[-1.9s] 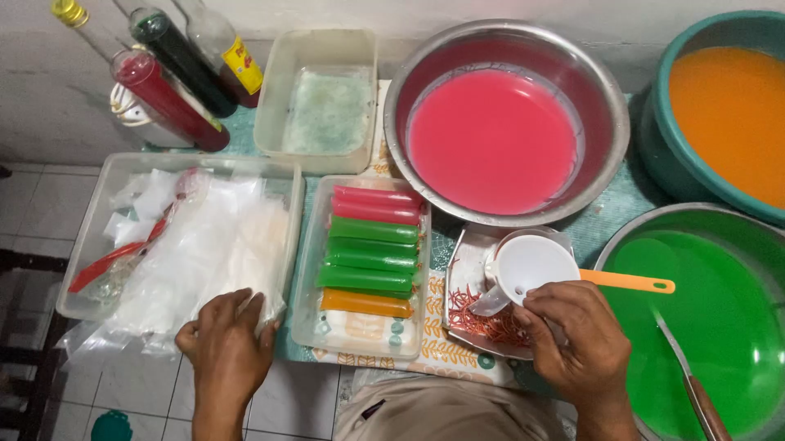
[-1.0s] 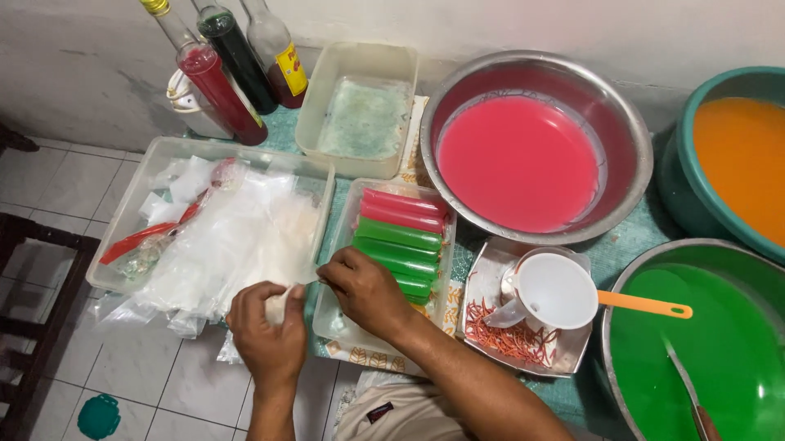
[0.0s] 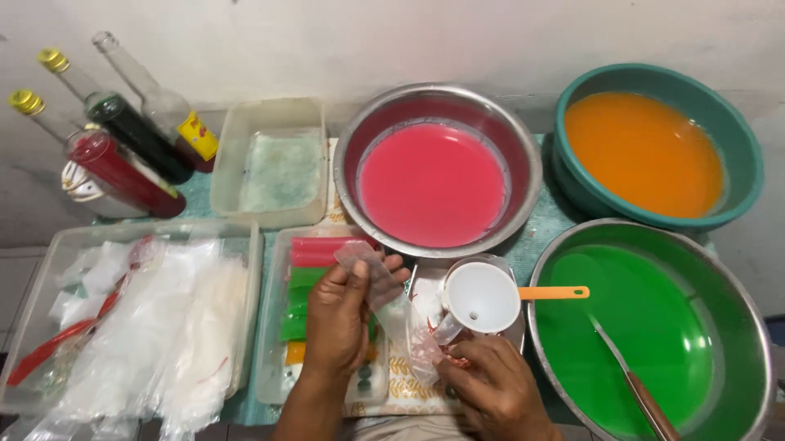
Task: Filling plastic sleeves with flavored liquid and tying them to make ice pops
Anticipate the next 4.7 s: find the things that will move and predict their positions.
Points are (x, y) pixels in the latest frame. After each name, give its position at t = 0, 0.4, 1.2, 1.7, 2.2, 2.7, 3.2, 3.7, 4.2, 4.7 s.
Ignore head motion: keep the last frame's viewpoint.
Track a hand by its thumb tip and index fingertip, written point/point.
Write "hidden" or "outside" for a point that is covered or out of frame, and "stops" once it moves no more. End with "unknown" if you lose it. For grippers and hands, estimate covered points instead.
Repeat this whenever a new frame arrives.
clear plastic ice pop sleeve: (395, 306) (452, 321) (446, 323) (448, 320) (450, 323) (456, 339) (457, 338) (457, 337) (459, 329) (490, 268)
white plastic funnel: (482, 296) (482, 296) (483, 299) (555, 275) (541, 284) (498, 284) (515, 276) (481, 265) (451, 244) (434, 192)
orange plastic ladle: (541, 293) (541, 293) (541, 293) (541, 293) (541, 293) (541, 293) (541, 293) (541, 293) (502, 309) (586, 312)
left hand: (363, 267)/(379, 257) (460, 306)/(469, 301) (447, 322)/(444, 308) (445, 324)/(451, 304) (457, 325)/(456, 308) (448, 325)/(461, 310) (475, 310)/(479, 295) (458, 300)/(462, 293) (457, 279)/(459, 255) (493, 242)/(491, 219)
right hand: (448, 395)/(440, 363) (486, 344)/(502, 307) (494, 344)/(493, 314) (580, 326)/(589, 310) (564, 340)/(574, 320) (536, 340)/(542, 315) (562, 332)/(587, 306) (590, 308)/(656, 264) (523, 315)/(517, 302) (653, 335)/(642, 325)

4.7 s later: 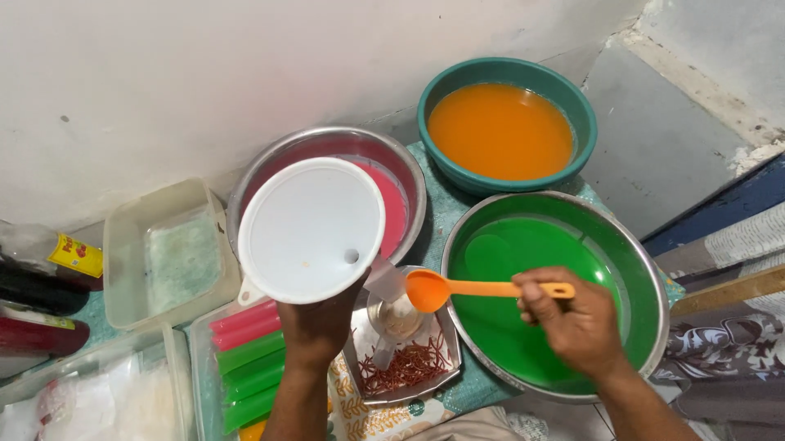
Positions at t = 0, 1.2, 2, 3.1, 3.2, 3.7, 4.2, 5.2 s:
clear plastic ice pop sleeve: (385, 282) (416, 222) hidden hidden hidden (444, 210) (438, 221) (432, 231)
white plastic funnel: (312, 230) (418, 177) (429, 158) (441, 152) (441, 147) (440, 134) (427, 148) (428, 163)
orange plastic ladle: (481, 289) (521, 133) (554, 118) (545, 99) (541, 101) (539, 104) (554, 82) (532, 138)
left hand: (380, 258)/(372, 237) (433, 212)/(432, 204) (445, 194)/(442, 197) (449, 192)/(445, 194) (446, 190)/(443, 190) (449, 184)/(445, 178) (436, 195)/(434, 185) (434, 207)/(430, 201)
right hand: (526, 292)/(518, 286) (543, 143)/(542, 138) (596, 106)/(591, 111) (622, 82)/(606, 82) (618, 88)/(601, 86) (617, 109)/(600, 100) (656, 92)/(635, 86) (582, 122)/(580, 124)

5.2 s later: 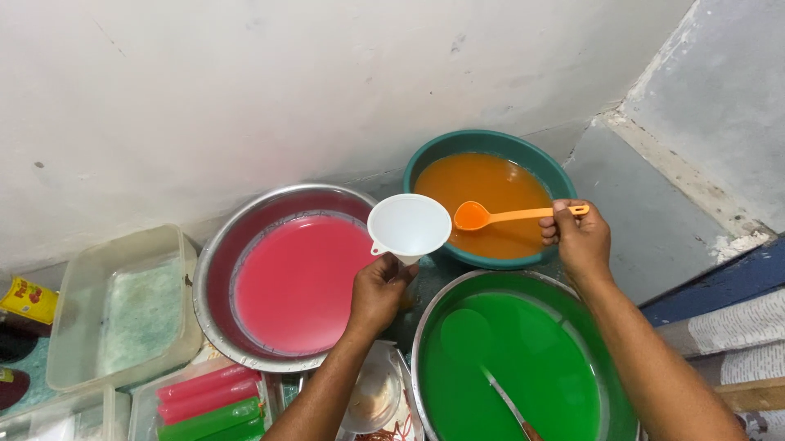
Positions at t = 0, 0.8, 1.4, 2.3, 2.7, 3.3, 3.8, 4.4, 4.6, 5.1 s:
orange plastic ladle: (513, 216) (533, 204) (504, 220) (500, 215) (511, 204) (507, 221) (515, 224) (540, 192) (545, 191) (519, 224)
left hand: (411, 273)/(407, 266) (429, 275)/(425, 277) (420, 271)/(418, 265) (411, 270)/(412, 263) (415, 270)/(412, 265) (412, 279)/(409, 279) (414, 284)/(411, 277) (416, 285)/(413, 280) (418, 284)/(416, 276) (414, 285)/(416, 272)
right hand: (563, 203)/(561, 204) (625, 189)/(612, 183) (604, 206)/(588, 193) (601, 220)/(583, 204) (627, 220)/(605, 202) (548, 220)/(545, 216) (564, 217)/(562, 215) (622, 181)/(613, 178) (644, 177)/(632, 171) (623, 214)/(608, 202)

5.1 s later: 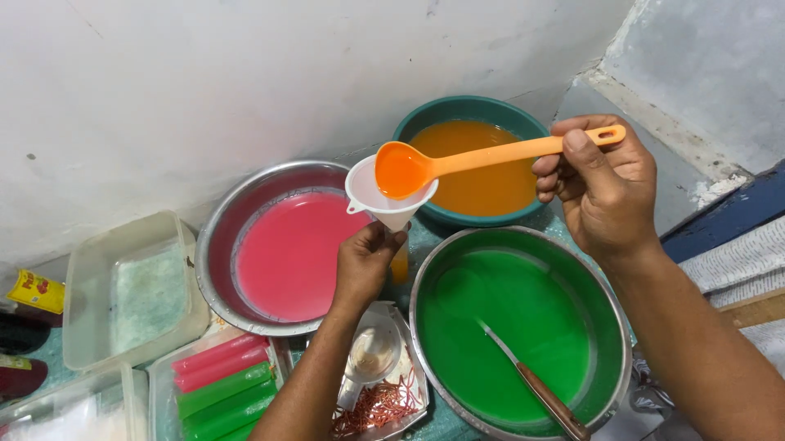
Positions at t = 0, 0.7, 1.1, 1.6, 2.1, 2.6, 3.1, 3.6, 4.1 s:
clear plastic ice pop sleeve: (399, 263) (394, 265) (394, 265) (394, 265) (386, 267) (346, 301) (323, 327) hidden hidden
white plastic funnel: (390, 191) (382, 193) (382, 193) (377, 189) (357, 180) (303, 206) (277, 247) (332, 288) (346, 304)
orange plastic ladle: (486, 157) (470, 158) (472, 158) (507, 141) (517, 166) (500, 219) (407, 343) (400, 371) (400, 371)
left hand: (401, 237)/(403, 226) (392, 240)/(393, 229) (394, 240)/(394, 231) (391, 240)/(392, 234) (381, 240)/(380, 247) (339, 281)/(338, 255) (313, 312)/(308, 287) (343, 336)/(338, 319) (345, 348)/(346, 338)
right hand: (575, 135)/(563, 128) (562, 145)/(548, 135) (566, 156)/(552, 144) (611, 140)/(597, 133) (567, 177)/(563, 169) (574, 216)/(562, 209) (444, 351)/(436, 336) (435, 361)/(444, 323) (371, 353)/(346, 319)

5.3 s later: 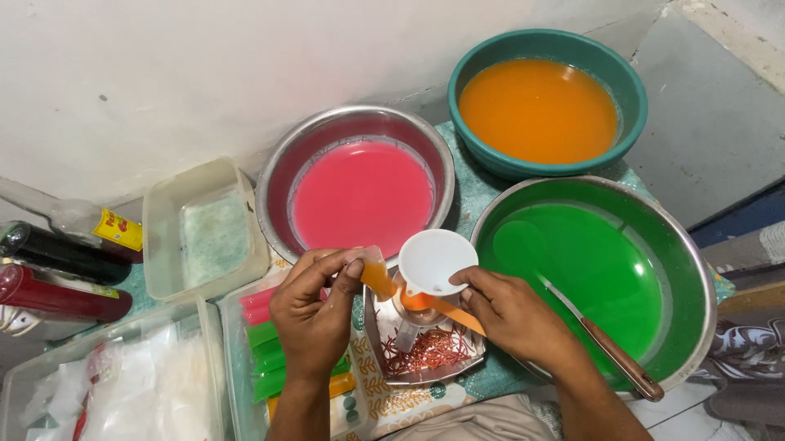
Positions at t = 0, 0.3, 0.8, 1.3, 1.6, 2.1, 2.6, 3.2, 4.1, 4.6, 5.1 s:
clear plastic ice pop sleeve: (377, 277) (368, 275) (430, 232) (500, 158) (497, 153) (490, 152) (486, 152) (485, 156) (472, 206) (434, 301) (439, 292)
white plastic funnel: (437, 263) (434, 279) (433, 292) stops
left hand: (363, 267)/(361, 252) (352, 263)/(353, 248) (422, 201)/(422, 190) (500, 125)/(500, 119) (503, 117)/(502, 116) (509, 105)/(507, 109) (511, 100)/(507, 108) (508, 109)/(505, 117) (475, 171)/(475, 164) (433, 269)/(434, 261) (438, 273)/(439, 261)
right hand: (467, 297)/(456, 284) (466, 309)/(451, 294) (496, 223)/(478, 190) (525, 140)/(507, 131) (508, 135)/(498, 130) (514, 111)/(496, 116) (514, 121)/(501, 114) (511, 133)/(503, 144) (492, 182)/(489, 156) (436, 279)/(438, 262) (445, 277)/(442, 273)

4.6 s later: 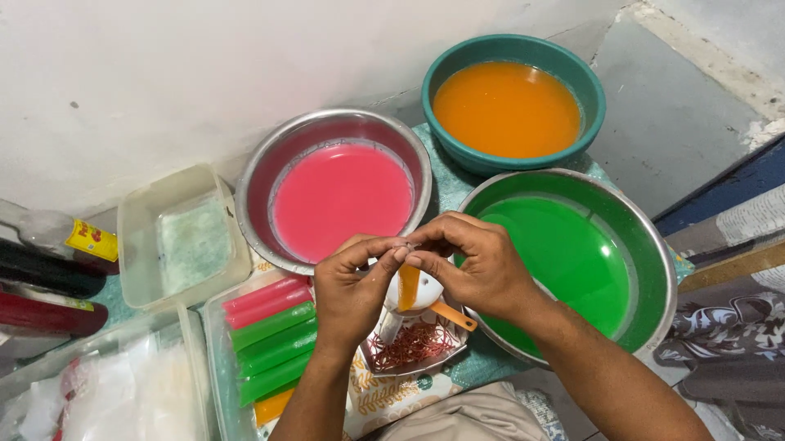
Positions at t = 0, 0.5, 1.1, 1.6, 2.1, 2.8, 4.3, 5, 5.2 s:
clear plastic ice pop sleeve: (408, 281) (413, 274) (416, 281) (419, 284) (407, 271) (423, 287) (393, 271) (400, 279) (404, 280)
left hand: (407, 253)/(407, 246) (411, 258)/(413, 247) (413, 266)/(422, 257) (419, 270)/(420, 250) (406, 245)/(419, 237) (389, 242)/(396, 266) (392, 245)/(393, 242) (397, 254)/(395, 253) (401, 256)/(399, 257)
right hand: (409, 259)/(410, 245) (417, 259)/(415, 255) (419, 265)/(409, 253) (418, 265)/(416, 258) (409, 299)/(428, 247) (446, 274)/(423, 267) (419, 350)/(418, 353) (416, 356)/(415, 348) (412, 386)/(416, 381)

